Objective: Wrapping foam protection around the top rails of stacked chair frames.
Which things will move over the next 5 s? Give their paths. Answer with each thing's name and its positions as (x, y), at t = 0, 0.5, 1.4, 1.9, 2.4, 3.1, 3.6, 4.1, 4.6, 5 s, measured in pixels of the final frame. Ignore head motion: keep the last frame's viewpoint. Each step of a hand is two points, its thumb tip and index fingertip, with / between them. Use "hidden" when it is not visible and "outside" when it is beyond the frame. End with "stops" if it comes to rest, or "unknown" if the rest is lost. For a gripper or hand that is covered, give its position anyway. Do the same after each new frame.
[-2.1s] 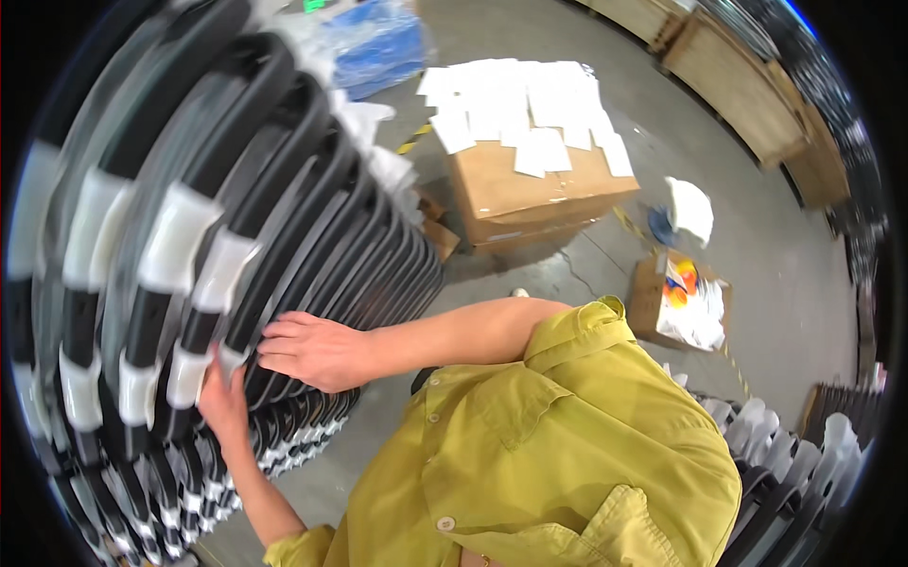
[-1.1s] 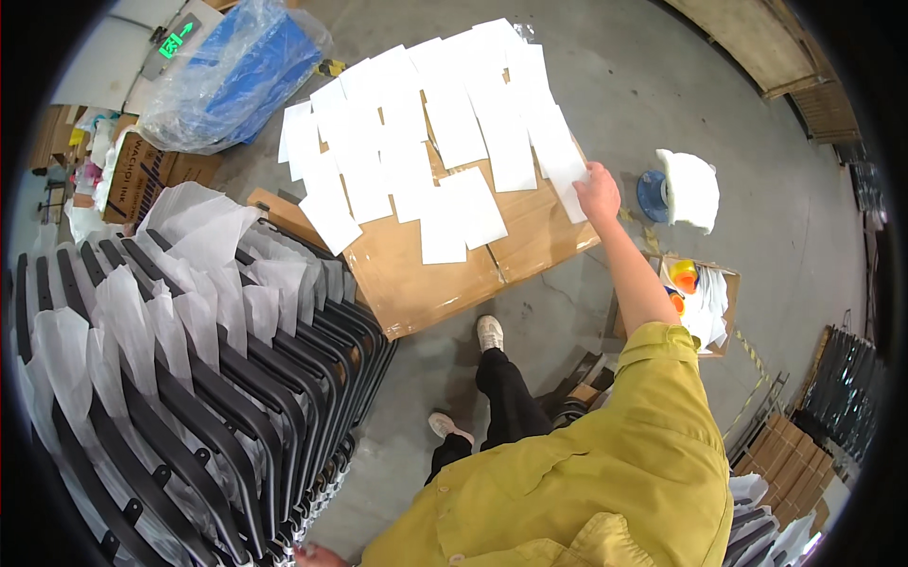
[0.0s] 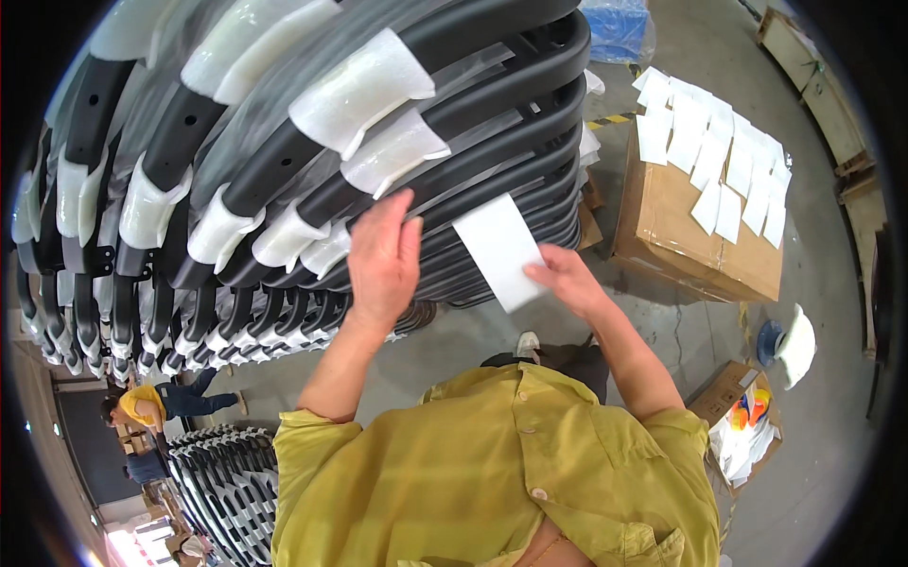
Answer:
white foam sheet: (501, 251) (454, 215) (452, 183) (439, 173) (456, 177) hidden hidden hidden hidden hidden
white foam sheet: (728, 214) (728, 214) (728, 214) (728, 214) (728, 214) (721, 217) (726, 217) (726, 239) (741, 242) (739, 241)
white foam sheet: (705, 207) (705, 207) (705, 207) (705, 207) (705, 207) (705, 207) (705, 207) (704, 220) (714, 223) (723, 225)
left hand: (421, 219)/(408, 199) (415, 175)/(399, 168) (444, 200)/(440, 180) (435, 206)/(433, 168) (421, 175)/(407, 171) (316, 215)/(315, 204) (324, 237)/(320, 214) (600, 257)/(609, 233) (716, 231)/(711, 212) (722, 232)/(724, 219)
right hand: (526, 272)/(520, 267) (466, 214)/(464, 209) (462, 220)/(464, 222) (438, 177)/(441, 202) (569, 221)/(564, 240) (714, 231)/(734, 230) (733, 226)/(729, 227) (730, 250)/(726, 250) (737, 264)/(731, 254) (727, 271)/(722, 257)

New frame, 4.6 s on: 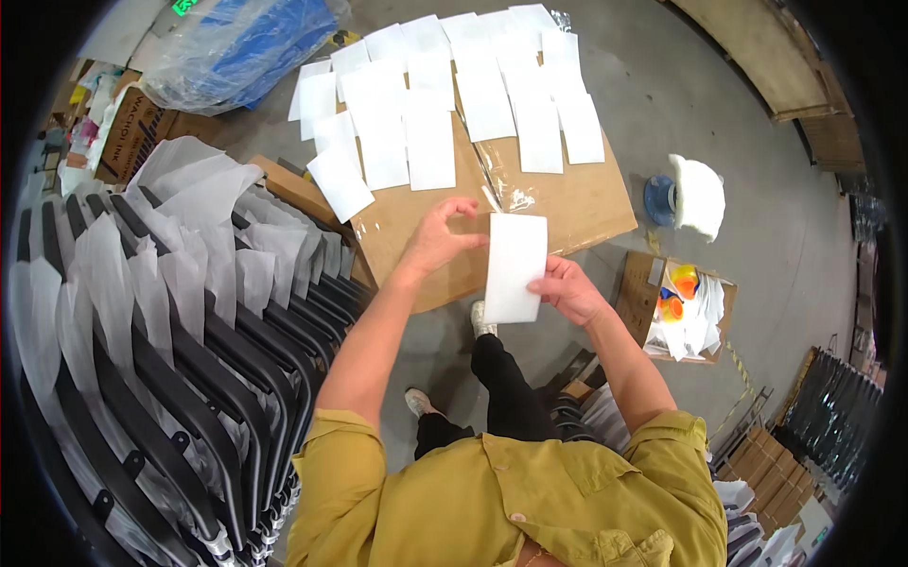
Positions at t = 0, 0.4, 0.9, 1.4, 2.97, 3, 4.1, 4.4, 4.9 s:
white foam sheet: (516, 268) (504, 294) (527, 346) (491, 364) (474, 240) (473, 238) (466, 251) stops
white foam sheet: (474, 236) (485, 240) (435, 303) (418, 341) (400, 414) (401, 416) (335, 533) (344, 538) (342, 544)
left hand: (485, 241)/(469, 206) (485, 258)/(481, 231) (422, 310)/(436, 291) (415, 357)/(420, 338) (384, 390)/(373, 369) (384, 389)/(371, 366) (334, 547)/(328, 530) (345, 555)/(337, 539) (331, 562)/(322, 550)
right hand: (535, 279)/(522, 262) (520, 312)/(502, 294) (518, 302)/(490, 297) (488, 320)/(463, 309) (497, 221)/(511, 203) (503, 221)/(519, 204) (381, 488)/(372, 479) (365, 555)/(352, 538) (391, 524)/(380, 509)

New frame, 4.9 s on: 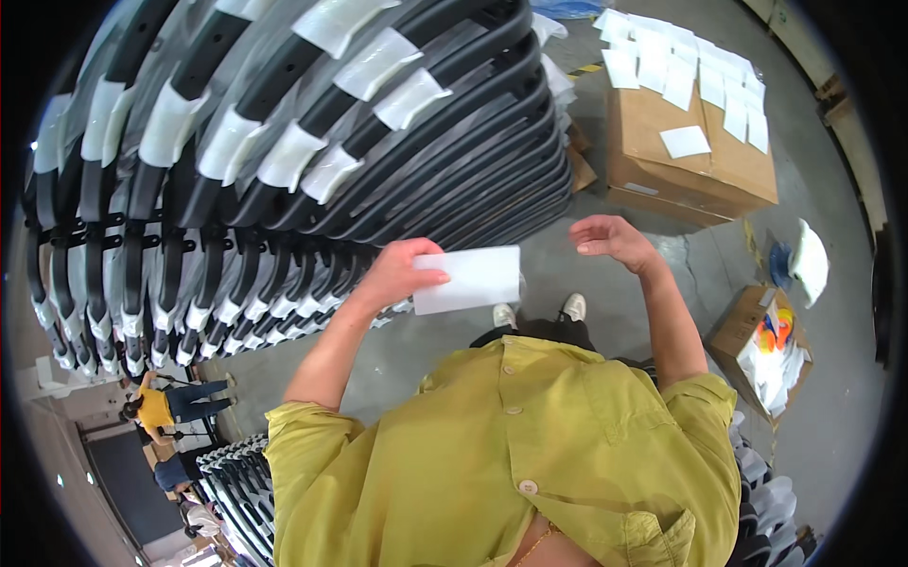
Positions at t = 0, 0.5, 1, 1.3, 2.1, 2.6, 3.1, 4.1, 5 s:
white foam sheet: (467, 279) (426, 213) (398, 206) (397, 204) (392, 192) (389, 193) (386, 189) (388, 193) (394, 190)
left hand: (444, 280)/(442, 266) (358, 214)/(343, 191) (355, 181)/(347, 174) (353, 183)/(351, 183) (371, 188)/(367, 182) (371, 186)/(369, 180) (370, 186)/(369, 180) (371, 185)/(370, 177) (377, 172)/(380, 164)
right hand: (575, 252)/(562, 242) (444, 219)/(440, 218) (405, 214)/(406, 208) (405, 204)/(405, 205) (410, 202)/(410, 205) (393, 211)/(397, 209) (386, 206)/(389, 197) (386, 231)/(397, 231) (383, 218)/(389, 212)

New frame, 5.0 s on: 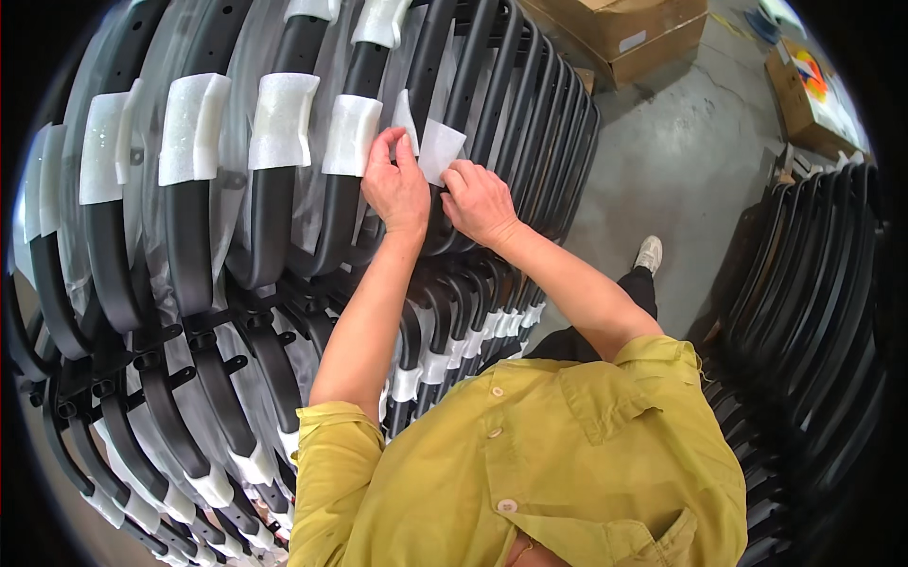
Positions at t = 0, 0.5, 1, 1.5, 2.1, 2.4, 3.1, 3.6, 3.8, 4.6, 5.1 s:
white foam sheet: (437, 149) (435, 157) (435, 159) (435, 159) (436, 160) (436, 159) (494, 154) (535, 140) (528, 126) (466, 156) (455, 190)
left hand: (403, 135)/(401, 132) (406, 157)/(381, 131) (395, 154)/(382, 134) (396, 154)/(383, 133) (396, 150)/(382, 130) (394, 148)/(380, 128) (438, 195)/(404, 163) (537, 117)/(540, 110) (516, 99)/(516, 78) (457, 130)/(468, 110) (447, 157)/(459, 127)
right hand: (448, 196)/(450, 180) (458, 184)/(462, 170) (451, 204)/(453, 194) (445, 199)/(449, 196) (454, 183)/(462, 181) (460, 188)/(463, 180) (511, 141)/(510, 138) outside (586, 52)/(568, 24) (500, 60)/(454, 47) (521, 101)/(485, 89)

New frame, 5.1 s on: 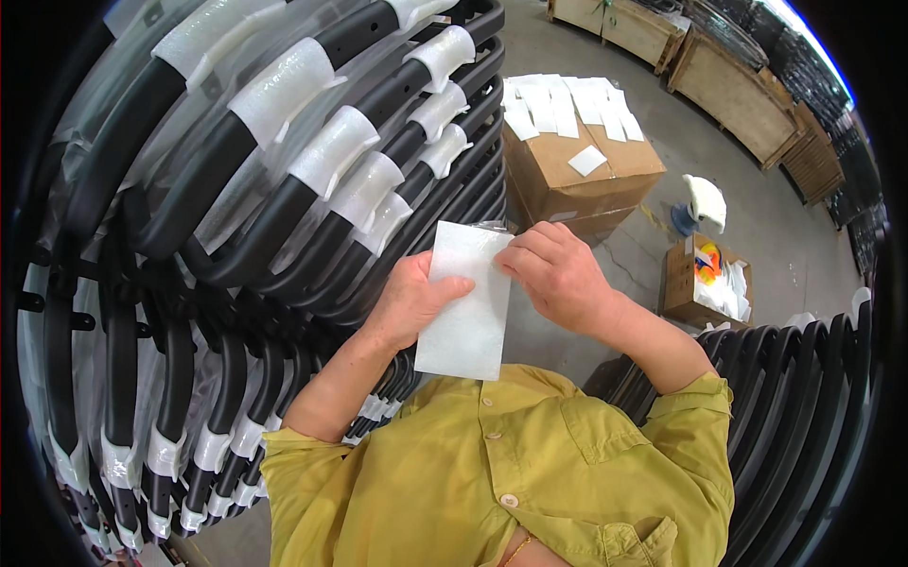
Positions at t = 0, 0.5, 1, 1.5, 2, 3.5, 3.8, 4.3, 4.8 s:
white foam sheet: (464, 301) (473, 311) (453, 338) (444, 337) (455, 358) (416, 279) (413, 275) (411, 262) (405, 248)
left hand: (470, 283)/(475, 267) (479, 292)/(486, 278) (459, 322)/(465, 320) (450, 323)/(459, 314) (459, 356)/(470, 345) (366, 257)/(345, 260) (371, 253)/(350, 261) (374, 270)/(372, 266) (393, 268)/(394, 247)
right hand: (518, 272)/(510, 262) (522, 270)/(517, 264) (551, 242)/(549, 244) (525, 313)/(529, 292) (533, 296)/(534, 300) (414, 271)/(413, 272) (413, 278)/(410, 275) (400, 282)/(396, 279) (410, 280)/(411, 280)

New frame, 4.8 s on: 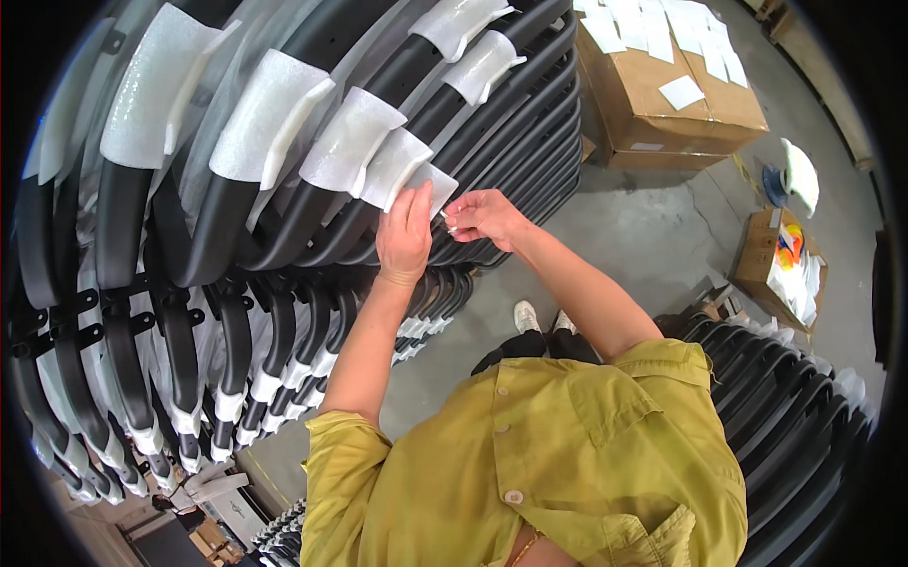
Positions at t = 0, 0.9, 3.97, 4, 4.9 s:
white foam sheet: (681, 92) (681, 92) (688, 83) (683, 75) (445, 78)
white foam sheet: (434, 189) (405, 168) (399, 191) stops
left hand: (424, 206)/(424, 183) (421, 188)/(418, 189) (600, 173)/(610, 168) (574, 163)/(585, 157) (438, 61)/(418, 66)
right hand: (448, 216)/(450, 216) (427, 168)/(424, 184) (687, 82)/(683, 71) (688, 77)/(687, 71) (512, 123)/(498, 120)

